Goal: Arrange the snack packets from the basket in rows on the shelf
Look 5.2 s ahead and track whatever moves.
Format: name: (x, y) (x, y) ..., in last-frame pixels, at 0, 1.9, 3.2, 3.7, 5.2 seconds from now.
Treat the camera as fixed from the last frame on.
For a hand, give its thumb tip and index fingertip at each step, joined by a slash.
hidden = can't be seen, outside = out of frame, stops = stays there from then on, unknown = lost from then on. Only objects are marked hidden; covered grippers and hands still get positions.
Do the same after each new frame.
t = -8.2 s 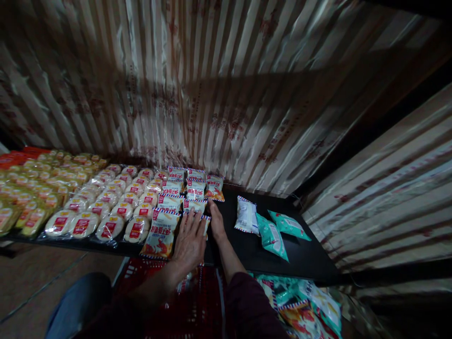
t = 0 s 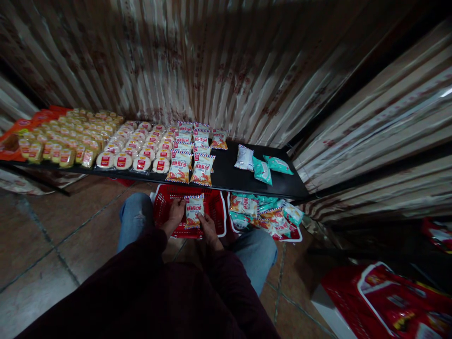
white and orange snack packet with striped edges: (194, 210) (191, 211) (190, 211) (193, 210) (205, 213)
left hand: (184, 201)/(184, 200) (194, 210)/(196, 211) (191, 211)/(192, 210) (194, 211)/(193, 208) (199, 219)/(197, 210)
right hand: (199, 214)/(197, 214) (200, 216)/(200, 209) (200, 218)/(199, 211) (199, 215)/(199, 211) (208, 214)/(206, 215)

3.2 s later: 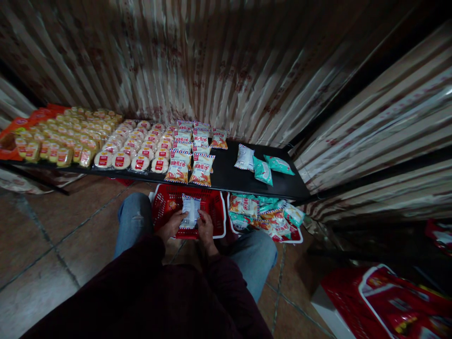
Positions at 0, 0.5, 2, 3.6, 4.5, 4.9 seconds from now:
white and orange snack packet with striped edges: (189, 212) (193, 211) (204, 214) (231, 190) (235, 161) (232, 156)
left hand: (190, 211)/(192, 210) (193, 211)/(193, 208) (198, 220)/(197, 210) (219, 198)/(221, 188) (224, 170)/(227, 163) (225, 170)/(225, 159)
right hand: (200, 219)/(199, 212) (198, 216)/(199, 211) (208, 215)/(205, 215) (239, 195)/(232, 196) (244, 168)/(242, 166) (242, 163)/(238, 161)

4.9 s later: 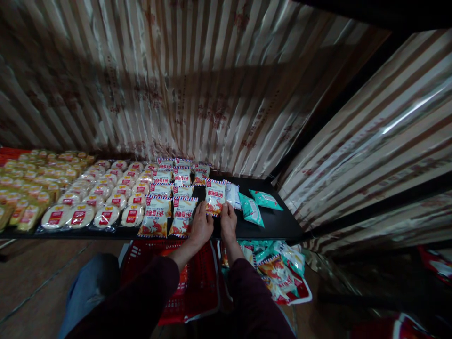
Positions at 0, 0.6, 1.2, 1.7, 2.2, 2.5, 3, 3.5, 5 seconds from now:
white and orange snack packet with striped edges: (215, 197) (216, 186) (209, 183) (204, 182) stops
left hand: (208, 215)/(207, 202) (213, 209)/(208, 192) (215, 203)/(210, 190) (214, 199)/(211, 189) (214, 198)/(211, 188) (213, 193)/(207, 186) (212, 192)/(205, 186) (212, 193)/(206, 186) (211, 191)/(209, 184)
right hand: (226, 205)/(222, 201) (225, 193)/(222, 191) (218, 188)/(215, 188) (212, 189)/(210, 187) (209, 190)/(209, 186) (214, 179)/(215, 178) (210, 174)/(208, 175) (210, 175)/(208, 175) (211, 182)/(212, 177)

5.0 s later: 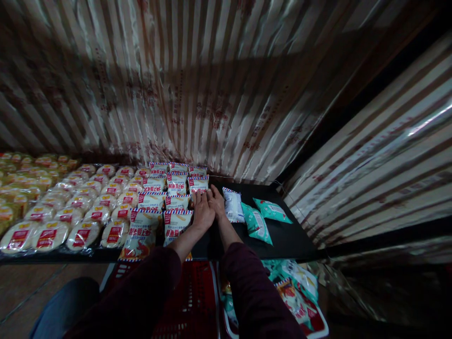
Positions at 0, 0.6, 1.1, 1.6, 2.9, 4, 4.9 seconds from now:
white and orange snack packet with striped edges: (234, 205) (234, 203) (228, 215) (223, 236) (219, 271) (215, 283) (208, 294)
left hand: (209, 202)/(207, 193) (218, 222)/(218, 215) (217, 240)/(216, 230) (217, 257)/(217, 245) (209, 272)/(210, 267) (211, 286)/(207, 264) (201, 258)/(200, 265)
right hand: (209, 190)/(211, 184) (223, 209)/(225, 199) (220, 227)/(219, 214) (220, 253)/(214, 234) (218, 296)/(231, 265) (225, 290)/(221, 276) (218, 303)/(217, 281)

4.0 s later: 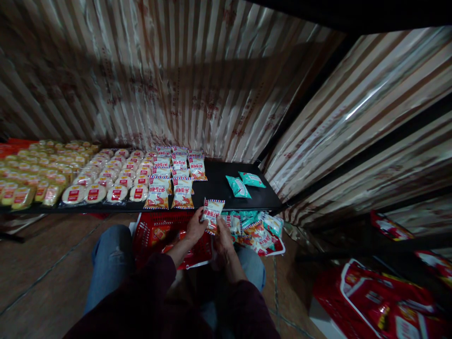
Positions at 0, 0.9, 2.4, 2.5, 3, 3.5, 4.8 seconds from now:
left hand: (208, 220)/(206, 209) (202, 202)/(201, 208) (208, 211)/(208, 209) (207, 209)/(209, 210) (210, 210)/(209, 209) (207, 210)/(207, 209) (205, 212)/(207, 214)

